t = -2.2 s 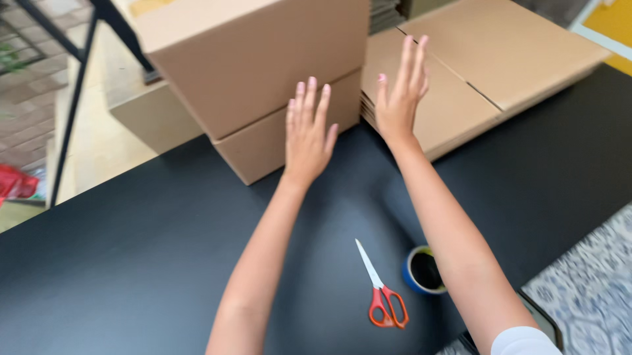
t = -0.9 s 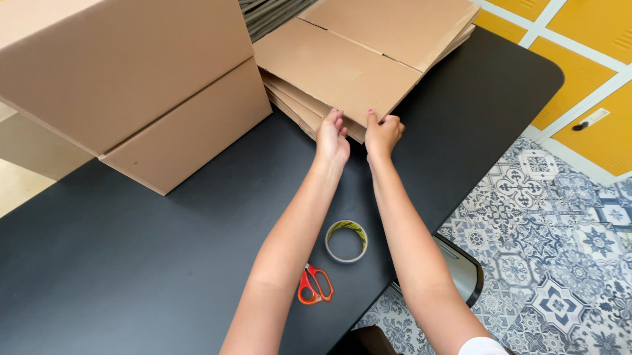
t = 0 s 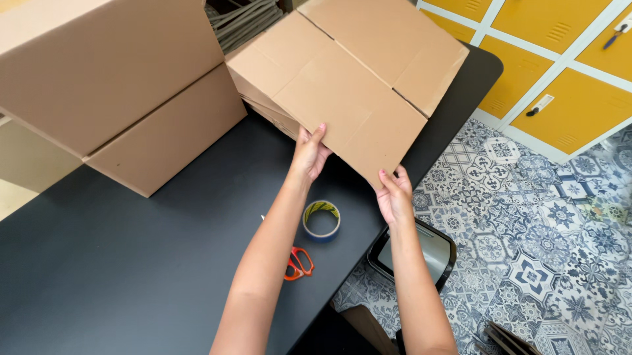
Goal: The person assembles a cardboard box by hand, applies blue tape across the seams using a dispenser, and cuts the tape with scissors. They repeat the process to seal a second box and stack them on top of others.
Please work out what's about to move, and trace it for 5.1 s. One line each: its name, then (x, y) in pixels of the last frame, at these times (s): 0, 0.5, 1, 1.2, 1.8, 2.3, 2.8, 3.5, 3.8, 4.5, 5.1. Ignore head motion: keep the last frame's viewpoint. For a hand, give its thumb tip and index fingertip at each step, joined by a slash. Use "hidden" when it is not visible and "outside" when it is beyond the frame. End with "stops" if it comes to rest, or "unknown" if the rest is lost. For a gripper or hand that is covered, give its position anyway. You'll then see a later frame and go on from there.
brown cardboard box: (351, 74) (286, 88) (180, 137) (128, 150) outside outside outside outside outside outside outside
left hand: (324, 124)/(314, 111) (246, 152)/(233, 136) (186, 214)/(173, 201) (162, 245)/(149, 233) (95, 354)/(75, 345) outside outside outside outside outside outside
right hand: (383, 168)/(392, 163) (366, 149)/(380, 130) (294, 158)/(318, 126) (263, 166)/(281, 130) (154, 230)/(140, 193) (168, 297)/(153, 268) (210, 297)/(212, 269) (183, 314)/(188, 286) outside/(154, 335) outside outside

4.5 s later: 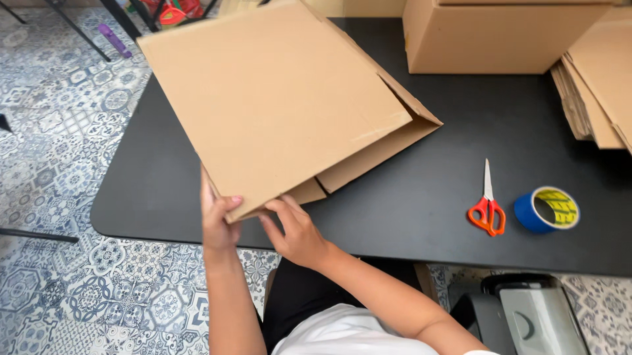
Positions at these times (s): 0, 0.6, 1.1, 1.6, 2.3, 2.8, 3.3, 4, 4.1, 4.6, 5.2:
brown cardboard box: (281, 110) (367, 121) (404, 124) (382, 119) (390, 110) (384, 103) (374, 98) (384, 94) (384, 97) (382, 98) (384, 88)
left hand: (237, 198)/(206, 150) (240, 171)/(239, 125) (302, 183)/(281, 152) (293, 155)/(299, 146) (312, 126)/(266, 134) (268, 116)/(267, 118) (332, 170)/(327, 94) (340, 147)/(347, 96) (344, 150)/(345, 117) (344, 202)/(342, 185) (309, 160)/(274, 118)
right hand: (264, 213)/(261, 210) (330, 194)/(330, 178) (515, 175)/(543, 197) (499, 155)/(550, 150) (446, 144)/(519, 152) (478, 130)/(498, 153) (454, 168)/(474, 152) (450, 144)/(522, 108) (490, 158)/(522, 121) (463, 157)/(524, 120) (437, 176)/(511, 101)

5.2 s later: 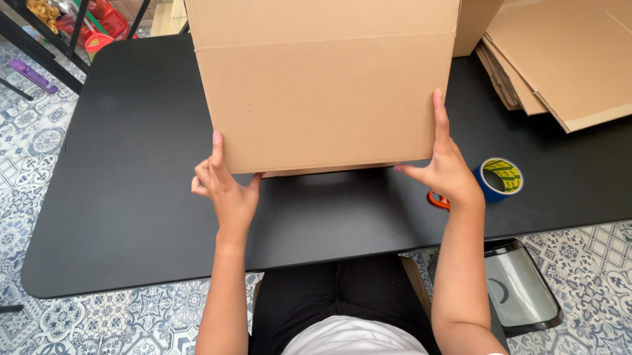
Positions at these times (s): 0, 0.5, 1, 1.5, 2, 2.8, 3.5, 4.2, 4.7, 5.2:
brown cardboard box: (324, 89) (332, 96) (333, 100) (329, 109) (320, 114) (319, 139) (327, 138) (340, 143) (340, 148) (324, 136)
blue tape roll: (499, 179) (499, 179) (499, 179) (499, 179) (499, 179) (499, 179) (499, 179) (485, 178) (490, 127) (389, 106)
left hand: (263, 173)/(214, 136) (257, 209)/(227, 187) (216, 157)/(198, 118) (204, 178)/(246, 141) (281, 155)/(283, 116) (414, 192)/(370, 139) (348, 157)/(314, 117) (356, 149)/(331, 109) (426, 149)/(420, 107) (331, 121)/(306, 69)
right hand: (390, 169)/(442, 85) (402, 180)/(434, 158) (501, 118)/(465, 87) (502, 157)/(401, 124) (414, 146)/(401, 119) (359, 87)/(338, 75) (407, 113)/(400, 96) (504, 189)/(508, 190) (514, 124)/(526, 122) (390, 103)/(406, 95)

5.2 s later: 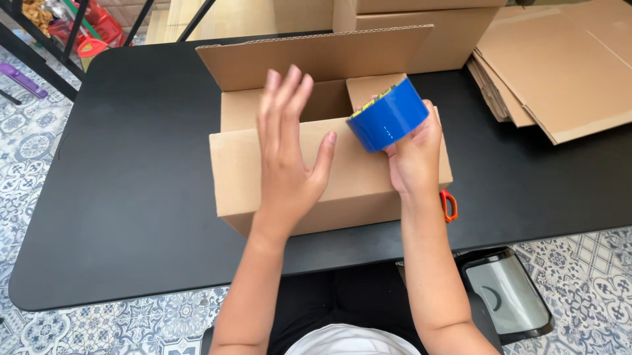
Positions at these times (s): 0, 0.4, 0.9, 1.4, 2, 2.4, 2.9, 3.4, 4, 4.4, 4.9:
brown cardboard box: (326, 143) (324, 142) (331, 156) (329, 154) (333, 150) stops
blue tape roll: (387, 115) (379, 129) (375, 115) (320, 93) (281, 116) (292, 112) stops
left hand: (333, 129)/(310, 79) (316, 149)/(294, 80) (312, 151)/(312, 82) (304, 125)/(291, 96) (264, 125)/(264, 98) (271, 137)/(286, 99) (304, 126)/(286, 97) (290, 119)/(289, 113) (282, 117)/(285, 121) (282, 120)/(285, 124) (281, 114)/(281, 111)
right hand: (388, 113)/(403, 105) (380, 110)/(380, 97) (379, 115)/(397, 106) (349, 95)/(345, 81) (298, 148)/(301, 121) (303, 140)/(294, 127) (299, 148)/(292, 140) (295, 150)/(289, 142) (292, 155)/(297, 151) (293, 141)/(296, 144) (295, 144)/(298, 141)

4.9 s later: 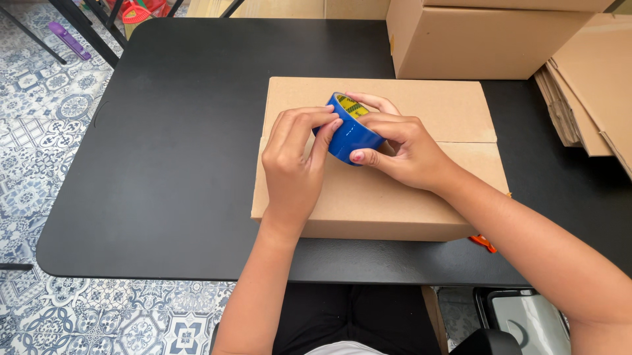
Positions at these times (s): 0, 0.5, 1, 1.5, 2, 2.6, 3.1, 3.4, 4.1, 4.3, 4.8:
blue tape roll: (351, 128) (349, 132) (341, 126) (329, 111) (313, 115) (318, 116) (320, 118) (325, 118) (310, 120) (311, 119) (477, 118)
left hand: (338, 123)/(339, 118) (333, 119)/(329, 117) (273, 112)/(280, 123) (237, 110)/(243, 118) (224, 102)/(228, 108) (243, 125)/(244, 128) (248, 131)/(250, 131) (265, 134)/(269, 137) (241, 128)/(221, 85) (285, 162)/(258, 86) (287, 160)/(267, 90)
right hand: (346, 157)/(349, 153) (345, 172)/(348, 153) (360, 148)/(371, 123) (339, 134)/(336, 89) (309, 124)/(314, 78) (315, 118)/(320, 80) (313, 119)/(314, 79) (312, 118)/(313, 77) (317, 121)/(318, 84) (320, 122)/(318, 82) (487, 109)/(481, 85)

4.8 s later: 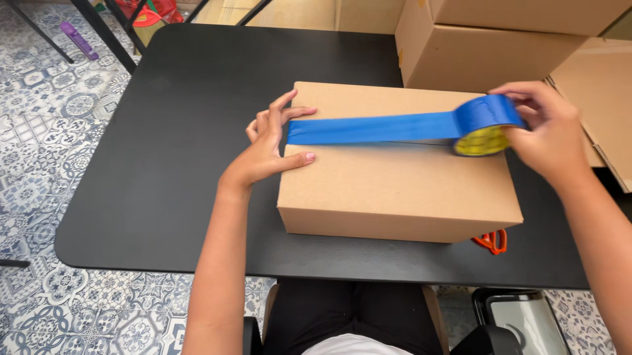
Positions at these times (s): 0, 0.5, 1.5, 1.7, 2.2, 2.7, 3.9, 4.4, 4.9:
brown cardboard box: (397, 163) (398, 163) (384, 156) (383, 148) (383, 132) (387, 137) (390, 136) (392, 137) (395, 137)
blue tape roll: (487, 125) (505, 131) (443, 186) (442, 173) (443, 163) (447, 191) (460, 260) (457, 261) (452, 264)
left hand: (314, 157)/(297, 92) (323, 156)/(302, 92) (372, 170)/(365, 133) (365, 155)/(361, 123) (427, 224)/(414, 170) (418, 219)/(416, 169) (411, 216)/(415, 168) (406, 217)/(406, 163) (407, 219)/(407, 161)
right hand: (496, 117)/(492, 95) (517, 139)/(526, 114) (430, 211)/(476, 185) (438, 192)/(473, 167) (439, 190)/(472, 159) (459, 206)/(472, 181) (480, 267)/(484, 256) (482, 270)/(487, 257) (472, 273)/(478, 262)

